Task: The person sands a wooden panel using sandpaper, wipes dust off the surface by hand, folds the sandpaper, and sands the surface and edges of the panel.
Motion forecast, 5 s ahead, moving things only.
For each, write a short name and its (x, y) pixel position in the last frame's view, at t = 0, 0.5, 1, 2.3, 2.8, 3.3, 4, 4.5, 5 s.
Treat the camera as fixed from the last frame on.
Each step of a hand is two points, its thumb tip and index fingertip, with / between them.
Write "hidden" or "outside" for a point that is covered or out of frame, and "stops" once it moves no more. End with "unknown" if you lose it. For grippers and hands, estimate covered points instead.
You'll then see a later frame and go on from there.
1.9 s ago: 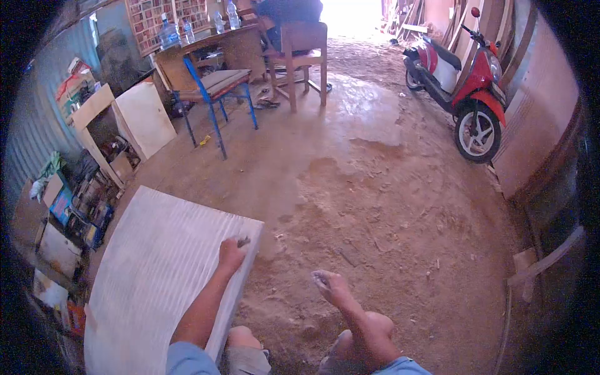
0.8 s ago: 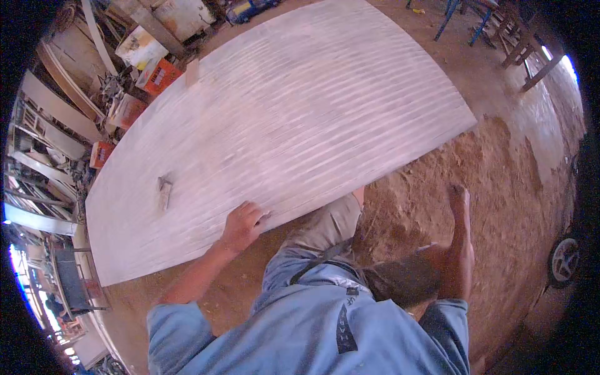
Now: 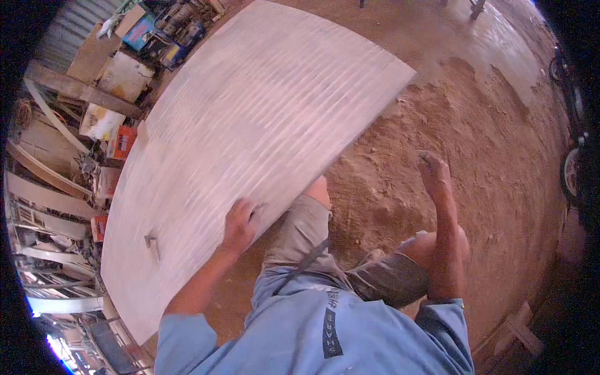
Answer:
folded gray sandpaper piece: (254, 213) (290, 175) (382, 80) (402, 58) (399, 66) (393, 71) (399, 59) (402, 62) (300, 166)
small folded gray sandpaper piece: (425, 159) (427, 161) (439, 169) (447, 171) (449, 174) (451, 174) (447, 170) (447, 169) (448, 159)
left hand: (258, 212)/(258, 204) (292, 180)/(291, 169) (384, 85)/(382, 79) (402, 62)/(399, 58) (400, 70)/(399, 67) (396, 75)/(396, 71) (404, 63)/(400, 58) (405, 66)/(405, 62) (301, 174)/(300, 164)
right hand: (422, 164)/(422, 158) (426, 162)/(427, 158) (436, 172)/(436, 161) (442, 175)/(444, 161) (445, 178)/(446, 163) (448, 178)/(449, 165) (445, 172)/(446, 159) (445, 172)/(445, 161) (440, 157)/(438, 152)

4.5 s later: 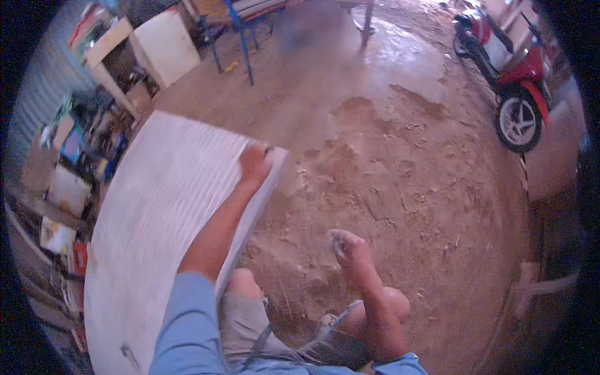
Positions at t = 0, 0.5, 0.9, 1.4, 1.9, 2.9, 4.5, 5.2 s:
folded gray sandpaper piece: (267, 151) (206, 279) (163, 369) (197, 352) (164, 353) outside outside outside
small folded gray sandpaper piece: (337, 241) (345, 224) (293, 230) (213, 315) (221, 265) (227, 253) (208, 352) outside
left hand: (270, 154)/(271, 149) (209, 285)/(205, 277) (165, 367)/(163, 363) (208, 362)/(196, 351) (166, 354)/(158, 349) outside/(157, 374) outside outside
right hand: (334, 245)/(333, 234) (335, 226)/(333, 220) (290, 241)/(288, 230) (211, 318)/(206, 308) (230, 265)/(218, 265) (238, 253)/(222, 255) (215, 355)/(208, 350) outside

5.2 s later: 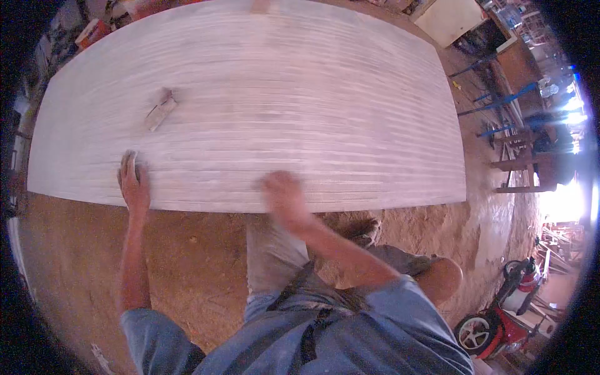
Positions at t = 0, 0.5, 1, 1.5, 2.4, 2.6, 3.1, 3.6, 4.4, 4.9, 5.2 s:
small folded gray sandpaper piece: (265, 183) (391, 184) (361, 180) (209, 173) (406, 180) (302, 167) (398, 172) (344, 168) (412, 172) (318, 157) (350, 160)
right hand: (275, 195)/(268, 184) (386, 194)/(382, 182) (354, 192)/(346, 181) (223, 186)/(216, 177) (394, 186)/(390, 175) (313, 177)/(305, 168) (389, 178)/(386, 170) (344, 174)/(343, 165) (404, 176)/(400, 169) (326, 165)/(319, 158) (357, 165)/(351, 157)

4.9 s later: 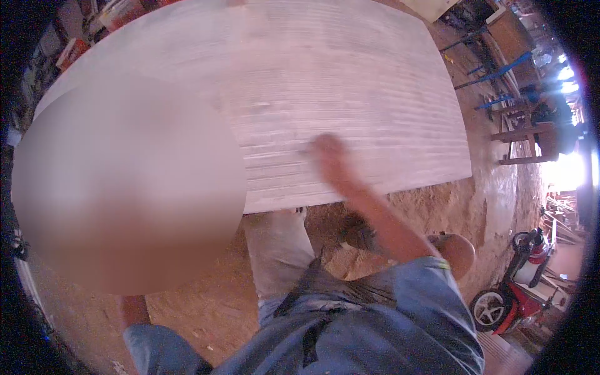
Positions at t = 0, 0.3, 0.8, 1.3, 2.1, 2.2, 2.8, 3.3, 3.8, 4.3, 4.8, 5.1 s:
small folded gray sandpaper piece: (309, 150) (345, 149) (400, 147) (271, 151) (379, 148) (412, 145) (391, 139) (320, 140) (232, 147) (382, 134) (355, 131) (325, 133)
right hand: (319, 157)/(311, 151) (353, 153)/(346, 145) (392, 153)/(386, 143) (284, 161)/(273, 153) (374, 154)/(370, 148) (400, 151)/(397, 143) (386, 143)/(382, 136) (241, 152)/(233, 146) (251, 149)/(244, 141) (380, 138)/(375, 133) (351, 136)/(350, 127) (326, 139)/(326, 129)

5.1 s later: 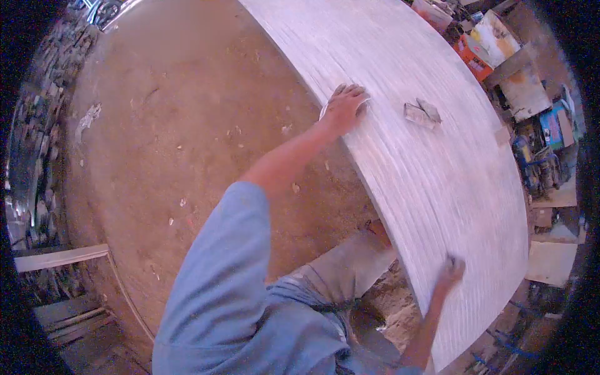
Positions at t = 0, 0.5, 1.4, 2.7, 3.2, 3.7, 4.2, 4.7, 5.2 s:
small folded gray sandpaper piece: (451, 260) (458, 304) (442, 246) (460, 323) (435, 219) (402, 139) (457, 278) (456, 275) (428, 172)
right hand: (448, 263)/(453, 259) (454, 301)/(459, 295) (442, 254)/(445, 248) (456, 325)/(460, 319) (433, 224)/(433, 218) (404, 151)/(404, 148) (452, 281)/(457, 274) (452, 280)/(455, 269) (432, 185)/(432, 181)

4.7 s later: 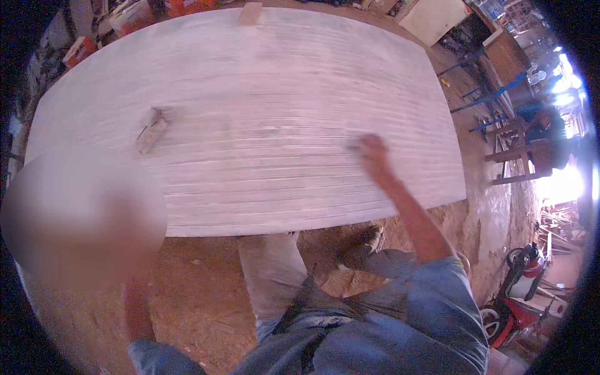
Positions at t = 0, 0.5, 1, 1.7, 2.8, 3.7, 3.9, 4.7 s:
small folded gray sandpaper piece: (356, 146) (203, 151) (402, 142) (389, 139) (255, 134) (246, 135) (338, 139) (316, 130)
left hand: (123, 195)/(116, 186) (128, 194)/(121, 185) (124, 194)/(118, 185) (126, 193)/(119, 184) (122, 198)/(115, 188) (153, 196)/(143, 183) (153, 197)/(143, 183) (148, 197)/(139, 184)
right hand: (359, 153)/(349, 145) (219, 152)/(217, 149) (396, 152)/(393, 139) (384, 144)/(378, 137) (262, 144)/(257, 138) (244, 144)/(237, 139) (342, 144)/(335, 135) (323, 135)/(319, 128)

